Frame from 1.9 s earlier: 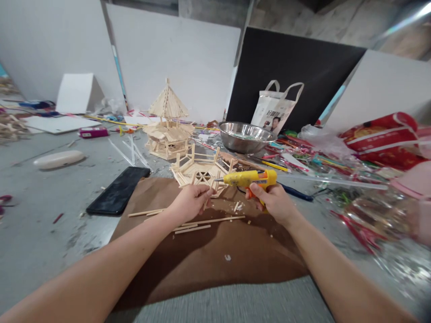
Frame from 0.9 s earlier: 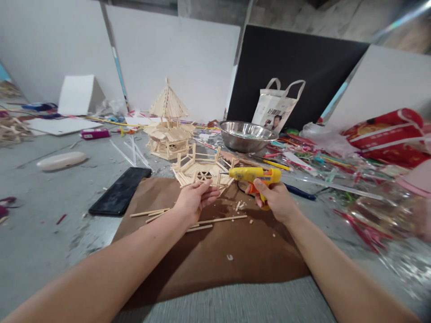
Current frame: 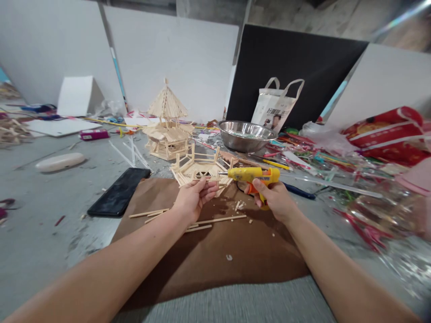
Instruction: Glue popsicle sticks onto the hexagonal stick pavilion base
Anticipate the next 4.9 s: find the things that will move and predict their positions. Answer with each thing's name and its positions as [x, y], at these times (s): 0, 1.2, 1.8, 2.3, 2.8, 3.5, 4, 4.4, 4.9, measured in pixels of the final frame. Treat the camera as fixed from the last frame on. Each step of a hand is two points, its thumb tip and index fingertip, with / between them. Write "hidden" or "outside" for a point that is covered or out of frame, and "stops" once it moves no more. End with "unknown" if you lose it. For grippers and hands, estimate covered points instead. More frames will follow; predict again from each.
short wooden stick: [211, 181] [210, 184] [210, 183] [210, 183] [210, 183] [210, 183] [205, 182] [202, 177] [203, 178]
left hand: [205, 179]/[210, 179] [210, 189]/[210, 192] [210, 188]/[210, 189] [209, 188]/[209, 189] [210, 189]/[210, 188] [210, 187]/[210, 188] [210, 179]/[208, 191] [199, 167]/[199, 173] [199, 167]/[198, 173]
right hand: [253, 180]/[250, 188] [255, 183]/[251, 193] [254, 183]/[252, 195] [253, 184]/[252, 196] [254, 184]/[253, 196] [253, 184]/[253, 194] [256, 180]/[252, 190] [251, 186]/[248, 196] [249, 188]/[249, 199]

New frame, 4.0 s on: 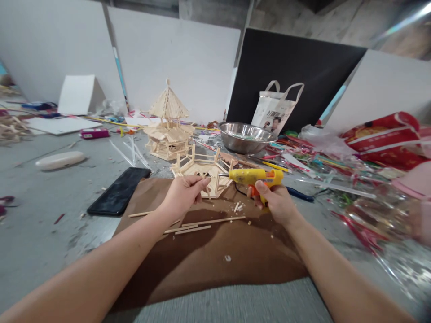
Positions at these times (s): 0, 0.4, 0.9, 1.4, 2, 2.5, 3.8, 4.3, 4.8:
yellow hot glue gun: [257, 177] [251, 182] [250, 183] stops
left hand: [210, 180]/[207, 191] [199, 168]/[199, 174] [199, 167]/[199, 173] [199, 167]/[198, 173] [200, 168]/[199, 174] [198, 167]/[199, 173] [199, 168]/[199, 173] [198, 167]/[198, 173] [200, 166]/[196, 176]
right hand: [255, 181]/[251, 191] [250, 188]/[248, 197] [249, 190]/[248, 201] stops

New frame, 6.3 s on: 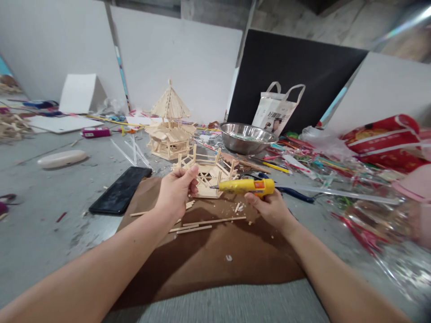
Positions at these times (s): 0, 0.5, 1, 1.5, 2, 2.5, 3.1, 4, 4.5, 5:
yellow hot glue gun: [248, 187] [265, 153] [248, 158] [246, 159] [241, 162] stops
short wooden stick: [201, 180] [204, 180] [205, 181] [209, 183] [208, 181] [206, 181] stops
left hand: [200, 165]/[191, 178] [201, 168]/[197, 178] [204, 171]/[201, 180] [206, 174]/[203, 187] [214, 182]/[211, 190] [189, 189]/[194, 180] [189, 191]/[196, 184] stops
right hand: [246, 193]/[248, 198] [261, 153]/[263, 162] [242, 159]/[248, 160] [220, 168]/[220, 168] [215, 180]/[215, 181] [218, 183]/[219, 187] [215, 184]/[215, 186] stops

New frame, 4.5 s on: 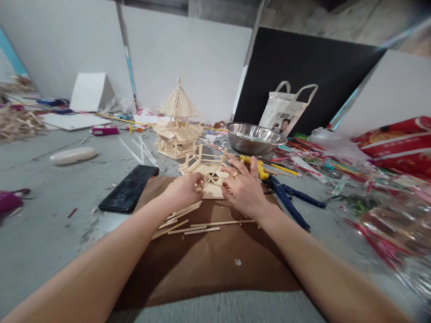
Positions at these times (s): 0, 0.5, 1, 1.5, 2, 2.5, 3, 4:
left hand: [199, 193]/[202, 184] [199, 192]/[201, 185] [207, 185]/[201, 168] [213, 185]/[216, 178] [217, 185]/[217, 182] [198, 170]/[203, 168] [208, 170]/[207, 175] [207, 170]/[200, 181]

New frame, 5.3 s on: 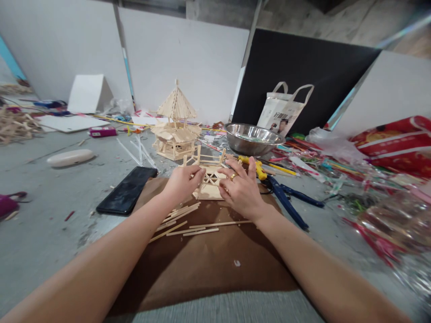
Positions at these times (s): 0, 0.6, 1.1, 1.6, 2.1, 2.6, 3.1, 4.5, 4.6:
left hand: [204, 171]/[198, 183] [203, 171]/[198, 182] [204, 171]/[198, 183] [204, 171]/[198, 182] [204, 171]/[198, 182] [208, 173]/[203, 179] [213, 183]/[210, 179] [213, 183]/[209, 184] [213, 182]/[209, 184]
right hand: [220, 185]/[220, 186] [222, 184]/[221, 186] [222, 183]/[221, 185] [222, 182]/[221, 185] [223, 182]/[221, 185] [222, 182]/[221, 184] [221, 182]/[220, 183] [229, 175]/[225, 176] [230, 175]/[226, 177]

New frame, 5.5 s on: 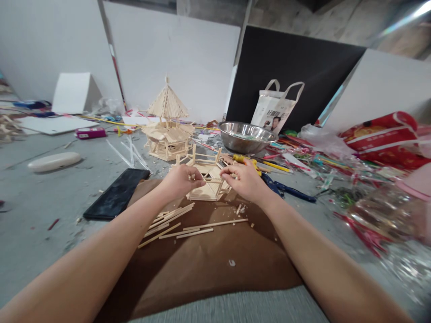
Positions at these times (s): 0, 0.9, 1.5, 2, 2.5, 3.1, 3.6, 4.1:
left hand: [205, 182]/[201, 183] [204, 182]/[200, 183] [205, 182]/[200, 183] [205, 182]/[200, 183] [202, 183]/[200, 181] [198, 184]/[198, 179] [198, 182]/[195, 182] [197, 189]/[197, 177]
right hand: [224, 174]/[219, 178] [220, 183]/[218, 177] stops

